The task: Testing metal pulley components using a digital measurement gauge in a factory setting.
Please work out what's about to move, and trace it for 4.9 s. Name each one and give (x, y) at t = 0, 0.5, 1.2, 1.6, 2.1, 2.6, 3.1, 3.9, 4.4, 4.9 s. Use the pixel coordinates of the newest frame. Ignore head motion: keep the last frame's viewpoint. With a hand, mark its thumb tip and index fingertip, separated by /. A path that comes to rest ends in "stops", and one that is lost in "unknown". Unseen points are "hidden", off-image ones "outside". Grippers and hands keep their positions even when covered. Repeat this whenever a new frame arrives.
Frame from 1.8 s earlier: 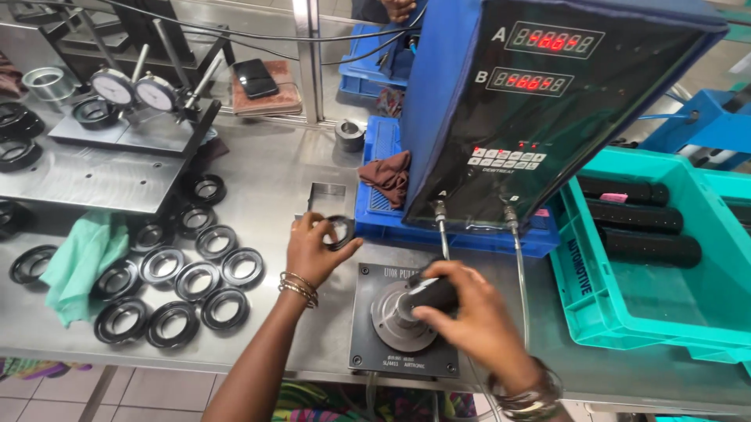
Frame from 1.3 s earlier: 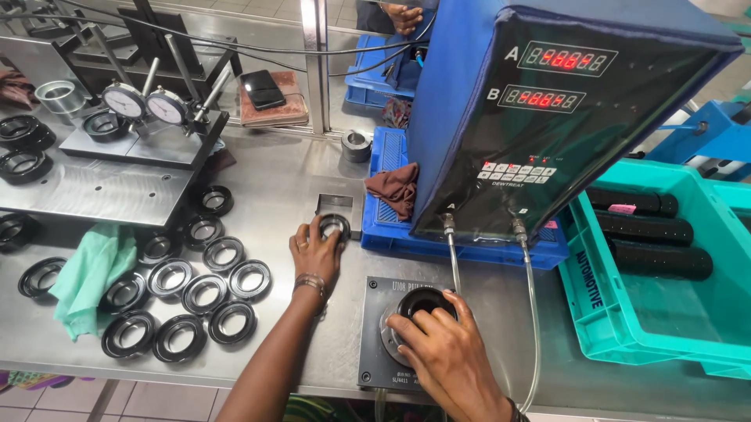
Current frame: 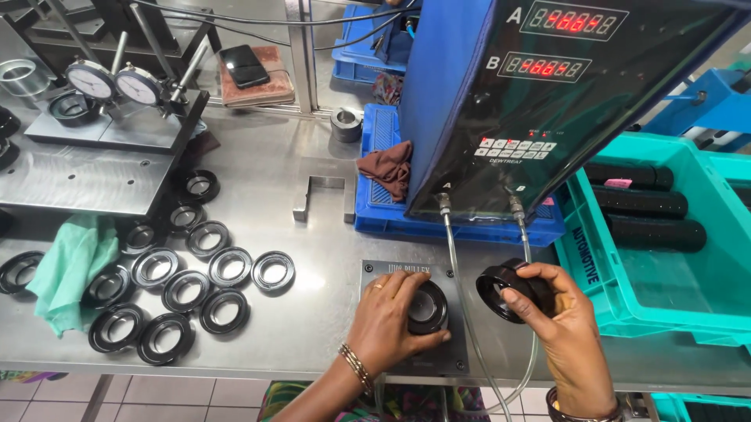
black metal pulley ring: (424, 307) (428, 302) (436, 309) (433, 307) (433, 303) (431, 277) (315, 235) (309, 244) (261, 221) (261, 221)
black metal pulley ring: (502, 293) (503, 290) (504, 293) (507, 298) (495, 309) (453, 293) (397, 308) (415, 307) stops
black metal pulley ring: (526, 287) (530, 285) (535, 291) (537, 298) (522, 306) (472, 294) (409, 306) (505, 300) (520, 302) (528, 303)
left hand: (447, 344)/(424, 273) (443, 321)/(426, 266) (436, 320)/(440, 290) (409, 339)/(418, 288) (403, 344)/(412, 276) (430, 319)/(401, 286) (326, 254)/(308, 241) (324, 261)/(296, 250) (379, 287)/(348, 247) (437, 353)/(425, 281)
right hand: (505, 294)/(519, 272) (512, 290)/(524, 271) (507, 296)/(521, 278) (516, 300)/(522, 284) (509, 307)/(509, 293) (452, 311)/(460, 293) (390, 351)/(376, 343) (518, 298)/(520, 277) (528, 297)/(532, 285) (532, 300)/(538, 282)

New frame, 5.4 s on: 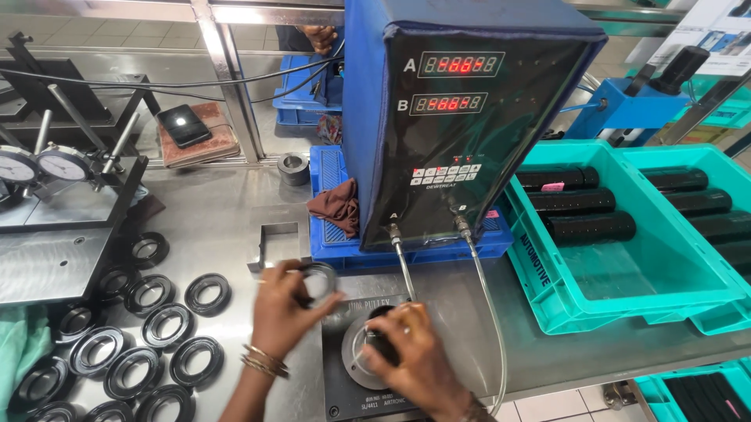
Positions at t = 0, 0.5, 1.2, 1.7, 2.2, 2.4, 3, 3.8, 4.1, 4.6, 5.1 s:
black metal pulley ring: (315, 284) (276, 275) (232, 323) (206, 324) (206, 324) (206, 324) (206, 324) (206, 324) (144, 313) stops
black metal pulley ring: (385, 332) (377, 346) (377, 346) (377, 346) (375, 320) (299, 278) (283, 257) (239, 327) (196, 321) (184, 317) (184, 317)
black metal pulley ring: hidden hidden hidden (579, 264) (505, 290) (415, 320) (378, 333) (384, 340) (384, 340) (388, 342) (306, 264)
black metal pulley ring: hidden hidden hidden hidden (522, 286) (426, 327) (383, 328) (454, 315) (463, 312) (469, 310) (388, 323)
black metal pulley ring: hidden hidden hidden hidden (541, 282) (437, 332) (387, 326) (472, 308) (479, 302) (487, 301) (399, 322)
left hand: (340, 298)/(303, 301) (298, 293)/(281, 281) (249, 344)/(223, 339) (390, 377)/(360, 317) (400, 344)/(368, 296) (327, 286)/(295, 278) (298, 272)/(292, 261) (263, 340)/(228, 332) (223, 331)/(183, 320) (417, 376)/(385, 312) (338, 269)/(301, 251)
right hand: (365, 350)/(373, 323) (507, 240)/(513, 234) (554, 253)/(576, 230) (562, 254)/(565, 244) (517, 299)/(528, 268) (410, 363)/(417, 327) (379, 369)/(359, 364) (450, 323)/(460, 306) (464, 313)/(472, 295) (476, 310)/(480, 294) (380, 351)/(383, 336)

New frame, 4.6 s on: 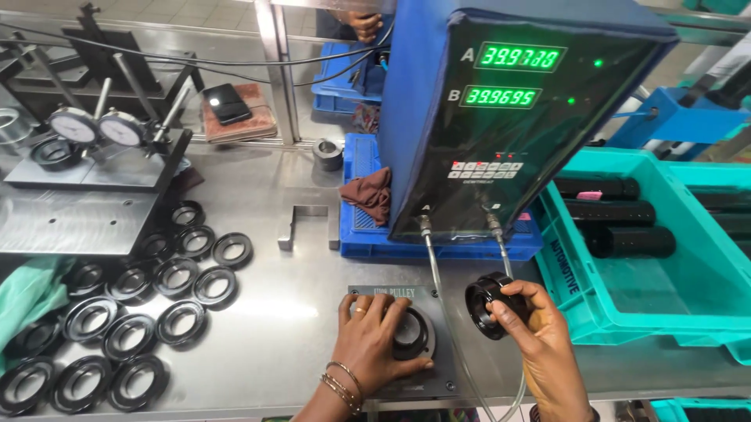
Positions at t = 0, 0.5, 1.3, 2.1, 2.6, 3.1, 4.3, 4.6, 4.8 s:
black metal pulley ring: (405, 329) (331, 246) (305, 243) (173, 356) stops
black metal pulley ring: (488, 307) (406, 312) (398, 328) (405, 331) (389, 282) (308, 256) (302, 251) (279, 289) (241, 314)
black metal pulley ring: (507, 300) (418, 311) (440, 318) (539, 307) (444, 317) (394, 332) stops
left hand: (430, 367)/(403, 302) (361, 255)/(326, 234) (324, 253)/(310, 247) (415, 377)/(420, 319) (414, 312)/(380, 291) (329, 271)/(313, 261) (313, 263)/(294, 262) (294, 303)/(271, 289) (252, 329)/(223, 319)
right hand: (496, 308)/(501, 292) (397, 338)/(401, 323) (422, 328)/(428, 293) (536, 297)/(545, 287) (429, 314)/(443, 300) (535, 260)/(517, 251) (668, 248)/(648, 249) (656, 253)/(640, 232) (660, 251)/(633, 242)

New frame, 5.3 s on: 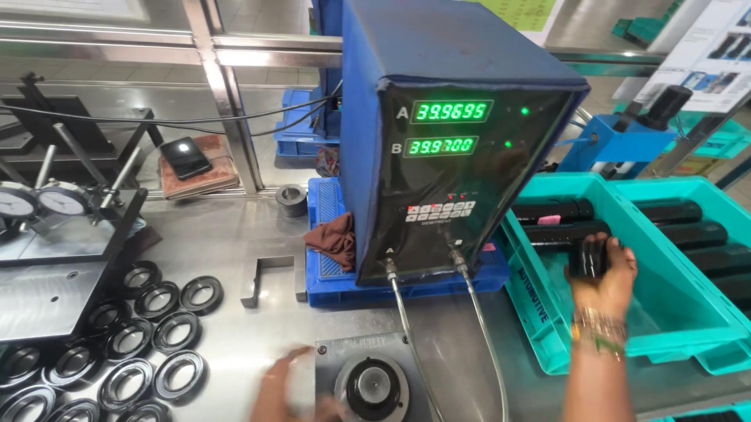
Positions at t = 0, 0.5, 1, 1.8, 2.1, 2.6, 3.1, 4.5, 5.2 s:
black metal pulley ring: (373, 386) (359, 356) (278, 336) (237, 359) (216, 386) stops
black metal pulley ring: (578, 259) (410, 358) (372, 372) (372, 374) (374, 383) (334, 321) (279, 298) (230, 357) (230, 357)
black metal pulley ring: (589, 258) (422, 357) (380, 370) (445, 347) (434, 346) (394, 354) (371, 379) (380, 379) (280, 300)
black metal pulley ring: (600, 257) (435, 356) (388, 367) (460, 339) (451, 337) (407, 361) (384, 367) (467, 346) (380, 378)
left hand: (334, 401)/(306, 349) (393, 378)/(356, 332) (304, 343)/(278, 331) (264, 366)/(242, 354) (398, 414)/(364, 349) (357, 337)/(324, 326) (299, 313)/(287, 299) (403, 407)/(384, 354) (299, 316)/(287, 303)
right hand: (612, 242)/(620, 247) (400, 370)/(410, 341) (365, 406)/(342, 391) (449, 344)/(452, 325) (442, 344)/(443, 325) (395, 377)/(399, 360) (380, 386)/(385, 354) (459, 344)/(469, 326) (371, 389)/(382, 362)

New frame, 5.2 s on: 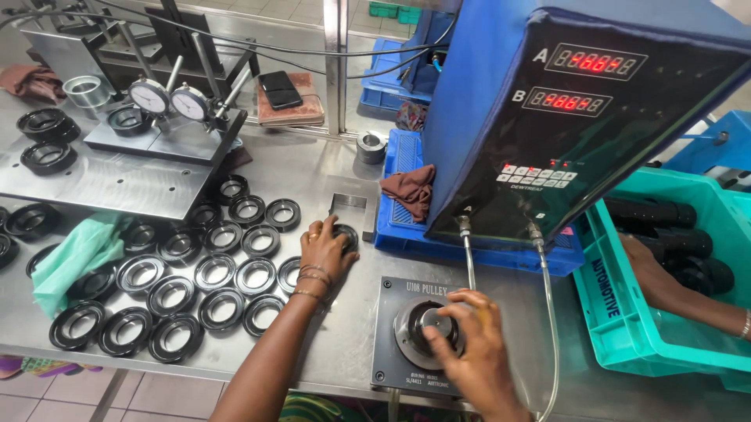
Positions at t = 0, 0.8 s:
black metal pulley ring: (343, 239) (327, 306)
black metal pulley ring: (437, 326) (422, 323)
left hand: (357, 258)/(348, 243) (340, 331)/(319, 310)
right hand: (425, 333)/(441, 311) (408, 344)/(420, 292)

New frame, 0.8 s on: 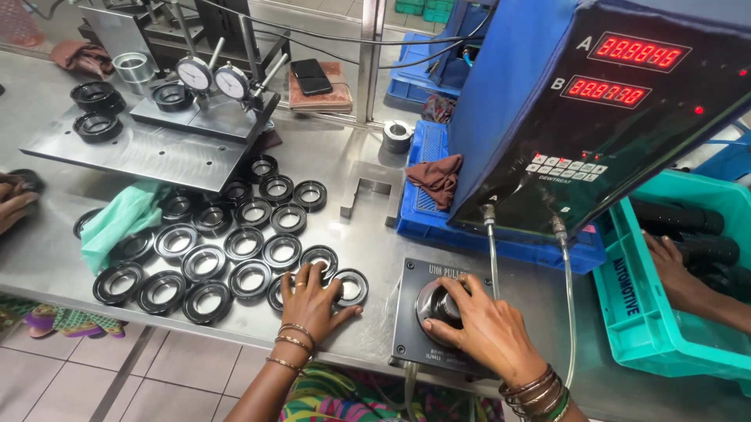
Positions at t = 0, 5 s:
left hand: (359, 311)/(339, 290) outside
right hand: (427, 325)/(440, 277) outside

